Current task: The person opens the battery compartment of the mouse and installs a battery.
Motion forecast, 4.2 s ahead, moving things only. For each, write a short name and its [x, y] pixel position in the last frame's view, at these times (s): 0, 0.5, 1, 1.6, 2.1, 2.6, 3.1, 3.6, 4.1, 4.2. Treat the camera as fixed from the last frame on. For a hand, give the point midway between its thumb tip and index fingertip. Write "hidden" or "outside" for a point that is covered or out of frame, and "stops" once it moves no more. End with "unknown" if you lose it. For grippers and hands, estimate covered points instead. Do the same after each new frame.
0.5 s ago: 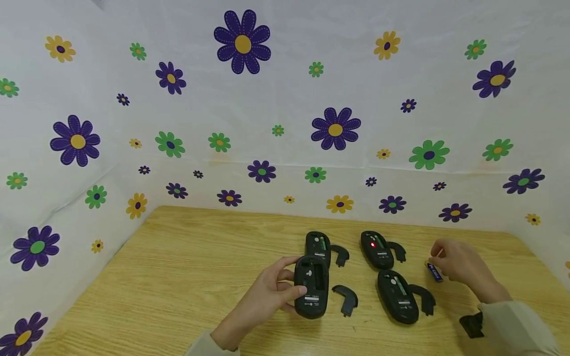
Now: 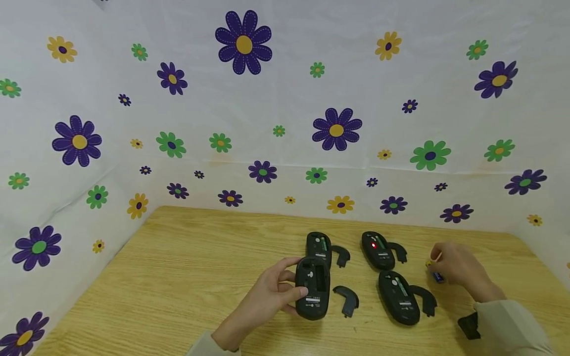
blue and yellow battery: [436, 272] [436, 271] [428, 263] [418, 261] [404, 263] [388, 266] [374, 270] [360, 274] [346, 277] [344, 277]
right hand: [428, 262] [426, 261] [420, 253] [411, 250] [398, 253] [382, 257] [369, 260] [357, 263] [345, 266] [344, 266]

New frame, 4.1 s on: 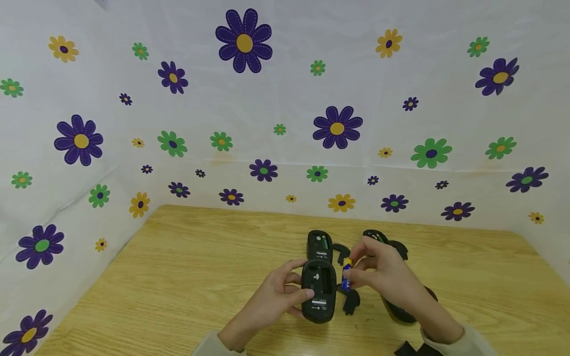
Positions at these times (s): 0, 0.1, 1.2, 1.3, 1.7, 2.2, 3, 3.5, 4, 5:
blue and yellow battery: [346, 275] [345, 275] [329, 278] [329, 278] [325, 278] [325, 280] [328, 283] [327, 284] [322, 280] hidden
right hand: [346, 264] [345, 264] [330, 268] [329, 268] [327, 269] [319, 259] [320, 262] [321, 263] [321, 271] unknown

